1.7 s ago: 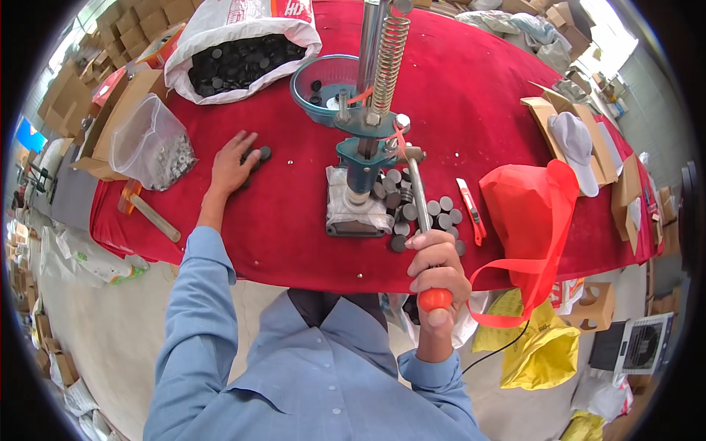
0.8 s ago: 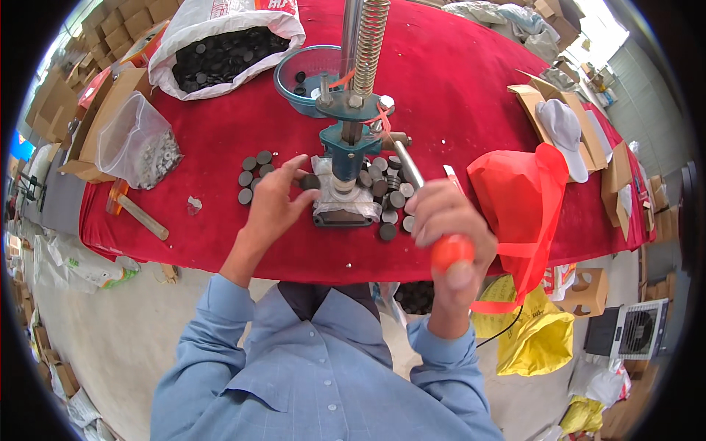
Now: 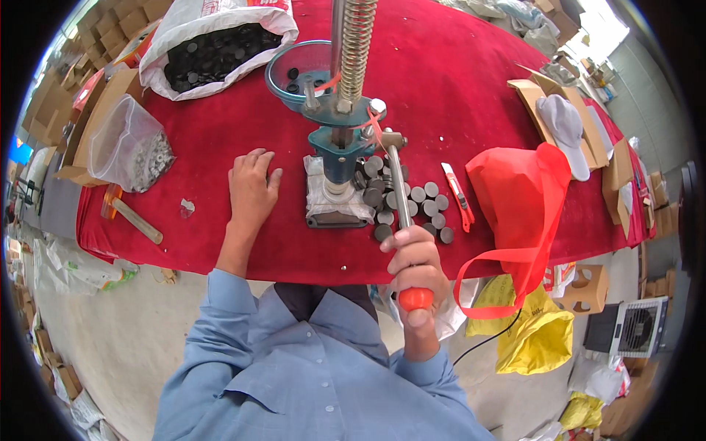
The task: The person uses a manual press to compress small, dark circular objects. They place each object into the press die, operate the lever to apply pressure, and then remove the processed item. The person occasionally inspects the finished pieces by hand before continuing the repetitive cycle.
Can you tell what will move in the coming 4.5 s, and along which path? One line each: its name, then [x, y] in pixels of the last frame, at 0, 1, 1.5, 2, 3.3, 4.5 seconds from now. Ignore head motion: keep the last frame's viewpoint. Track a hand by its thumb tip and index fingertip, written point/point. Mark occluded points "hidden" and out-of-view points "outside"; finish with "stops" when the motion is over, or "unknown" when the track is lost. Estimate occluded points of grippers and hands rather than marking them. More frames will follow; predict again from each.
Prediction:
metal press lever with red knob: [416, 298] [464, 195] [458, 212] [455, 242] [470, 174] [418, 295]
small dark disc: hidden [288, 168] [335, 194] [330, 193] hidden hidden
small dark disc: hidden hidden [272, 194] [272, 194] [313, 192] hidden
left hand: [276, 170]/[270, 154] [288, 173]/[271, 143] [343, 194]/[315, 151] [348, 195]/[314, 149] [322, 200]/[305, 158] [281, 208]/[275, 194]
right hand: [411, 320]/[391, 282] [455, 202]/[429, 190] [452, 225]/[422, 203] [445, 266]/[415, 231] [490, 177]/[431, 173] [420, 319]/[395, 280]

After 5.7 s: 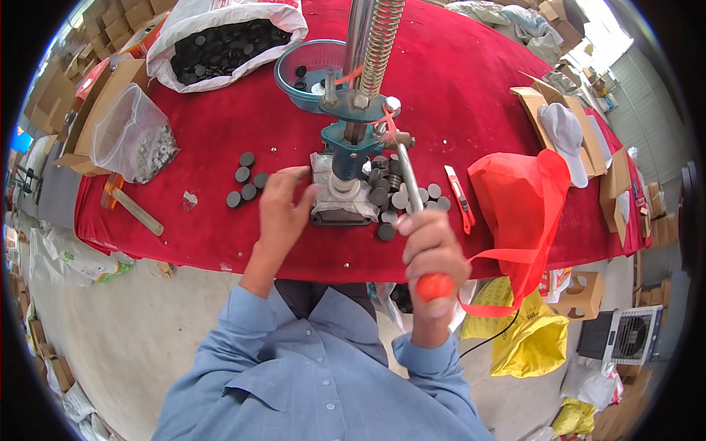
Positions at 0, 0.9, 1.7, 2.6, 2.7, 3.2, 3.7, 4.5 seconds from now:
metal press lever with red knob: [434, 286] [484, 157] [424, 289] [483, 167] [481, 193] [429, 285] [478, 168] [421, 291]
small dark disc: [261, 180] [327, 184] hidden hidden hidden hidden hidden hidden
small dark disc: [249, 192] [249, 192] [252, 190] [337, 191] [336, 190] hidden hidden hidden
small dark disc: [234, 200] [234, 200] [234, 200] [234, 200] [234, 200] [228, 204] [336, 194] hidden
left hand: [316, 189]/[305, 169] [337, 194]/[317, 164] [261, 185]/[252, 173] [349, 191]/[329, 154] [350, 191]/[329, 155] [239, 213]/[240, 196] [335, 197]/[315, 159] [249, 177]/[242, 162]
right hand: [434, 313]/[407, 269] [512, 149]/[445, 158] [421, 316]/[398, 279] [501, 163]/[443, 167] [493, 203]/[439, 191] [423, 309]/[404, 269] [496, 162]/[441, 170] [420, 312]/[398, 276]

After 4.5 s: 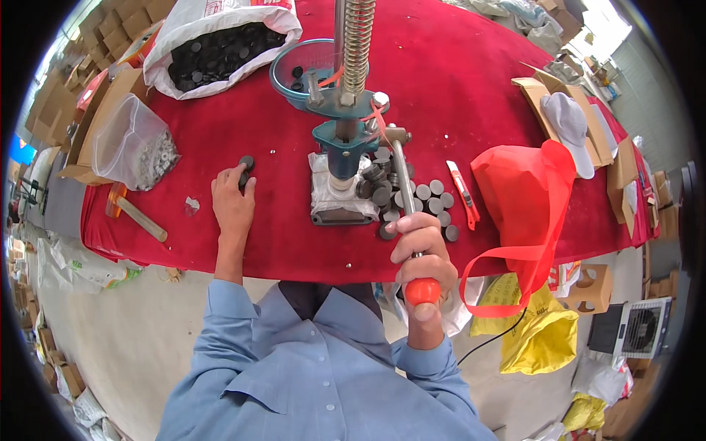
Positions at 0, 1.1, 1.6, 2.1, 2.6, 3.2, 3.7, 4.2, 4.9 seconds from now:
metal press lever with red knob: [421, 291] [437, 285] [437, 277] [477, 143] [423, 292] [422, 290] [421, 291] [472, 122] [431, 63]
small dark disc: [247, 162] [247, 162] [258, 175] [336, 189] [337, 188] [337, 187] [338, 189] [320, 211] [319, 229]
left hand: [251, 178]/[243, 163] [297, 172]/[284, 155] [267, 175]/[260, 158] [349, 191]/[330, 154] [322, 202]/[300, 168] [344, 194]/[331, 156] [348, 192]/[332, 155] [323, 218]/[308, 177] [317, 242]/[317, 217]
right hand: [420, 313]/[398, 275] [432, 309]/[408, 269] [431, 301]/[411, 260] [496, 132]/[441, 151] [418, 315]/[398, 277] [420, 313]/[396, 273] [423, 313]/[398, 274] [467, 151]/[425, 123] [387, 171]/[406, 136]

